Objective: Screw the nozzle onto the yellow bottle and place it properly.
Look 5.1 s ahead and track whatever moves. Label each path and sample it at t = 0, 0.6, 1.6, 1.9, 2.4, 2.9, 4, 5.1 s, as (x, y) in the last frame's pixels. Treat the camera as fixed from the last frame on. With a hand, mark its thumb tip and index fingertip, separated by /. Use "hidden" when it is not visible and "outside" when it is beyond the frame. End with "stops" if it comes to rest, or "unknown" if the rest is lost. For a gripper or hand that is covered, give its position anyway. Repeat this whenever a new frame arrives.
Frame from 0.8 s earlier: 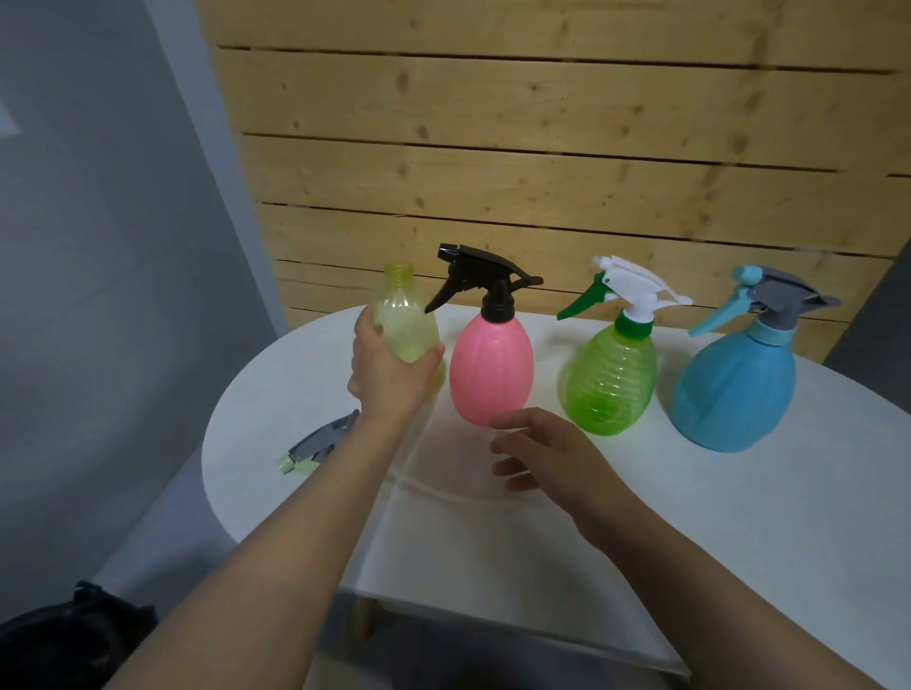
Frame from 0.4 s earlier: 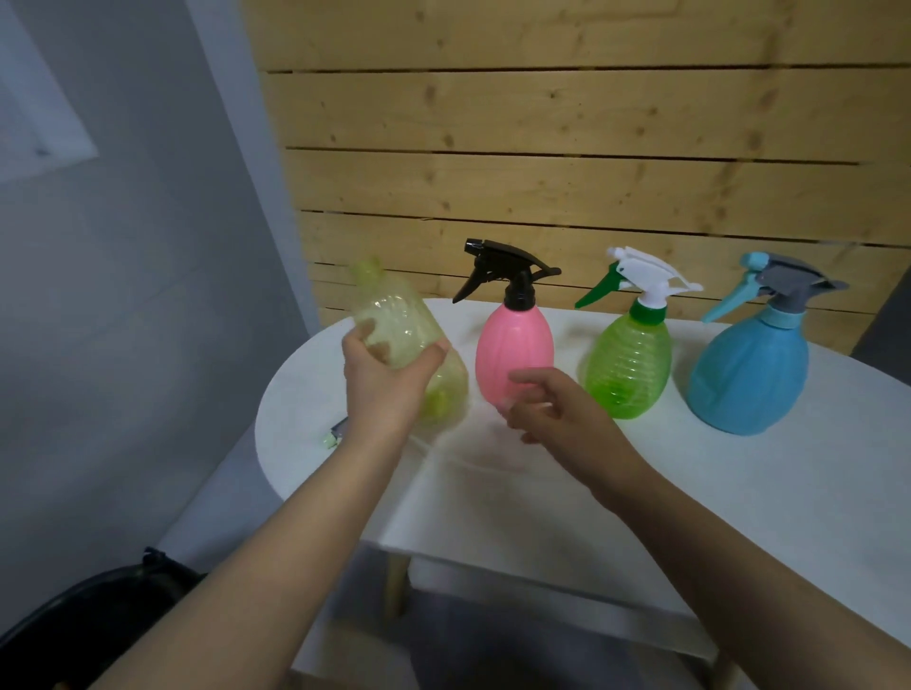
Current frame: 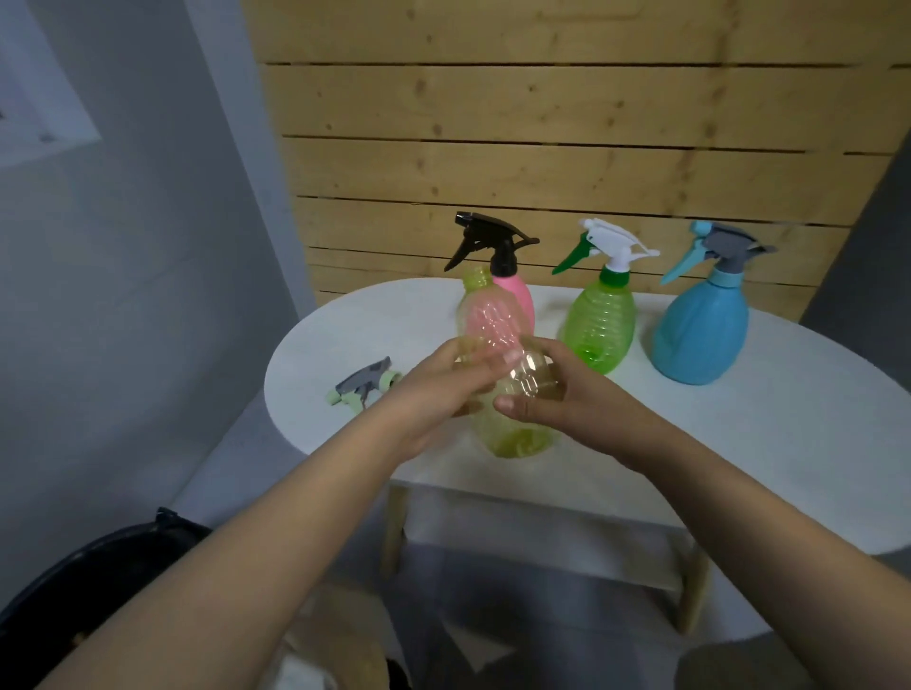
translucent yellow bottle: (501, 367) (550, 371) (644, 371) (640, 369) (636, 371) (613, 388) (586, 428) (554, 385)
gray and pale green spray nozzle: (363, 383) (375, 376) (392, 351) (386, 351) (389, 350) (421, 346) (459, 384) (425, 372)
left hand: (525, 354)/(505, 348) (401, 375)/(387, 377) (414, 344)/(392, 325) (408, 345)/(392, 332) (412, 349)/(397, 337) (457, 350)/(433, 314) (501, 407)/(500, 376) (466, 377)/(462, 359)
right hand: (492, 402)/(508, 337) (537, 398)/(548, 329) (655, 422)/(650, 334) (653, 419)/(647, 332) (651, 421)/(642, 334) (629, 435)/(608, 342) (596, 428)/(569, 400) (616, 354)/(588, 360)

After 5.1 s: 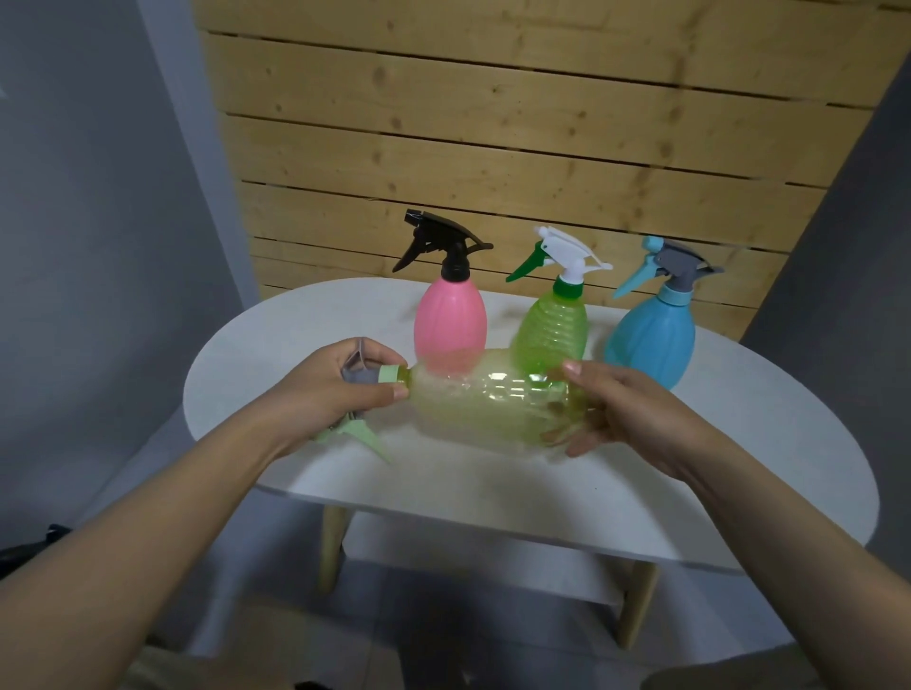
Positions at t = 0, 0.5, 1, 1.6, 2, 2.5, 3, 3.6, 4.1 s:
translucent yellow bottle: (498, 400) (492, 406) (491, 396) (497, 403) (503, 411) (509, 396) (446, 322) (330, 306) (359, 310)
gray and pale green spray nozzle: (359, 381) (358, 382) (354, 381) (361, 383) (368, 384) (369, 368) (345, 217) (278, 178) (332, 207)
left hand: (406, 388)/(403, 367) (404, 388)/(401, 366) (401, 382)/(400, 365) (408, 392)/(405, 371) (414, 398)/(411, 375) (411, 378)/(411, 349) (424, 338)/(426, 330) (358, 321)/(298, 281) (382, 334)/(328, 287)
right hand: (561, 370)/(536, 374) (543, 385)/(529, 374) (541, 391)/(533, 357) (555, 383)/(532, 369) (557, 375)/(534, 404) (560, 358)/(540, 387) (497, 331)/(457, 340) (401, 370)/(408, 366) (408, 377)/(405, 366)

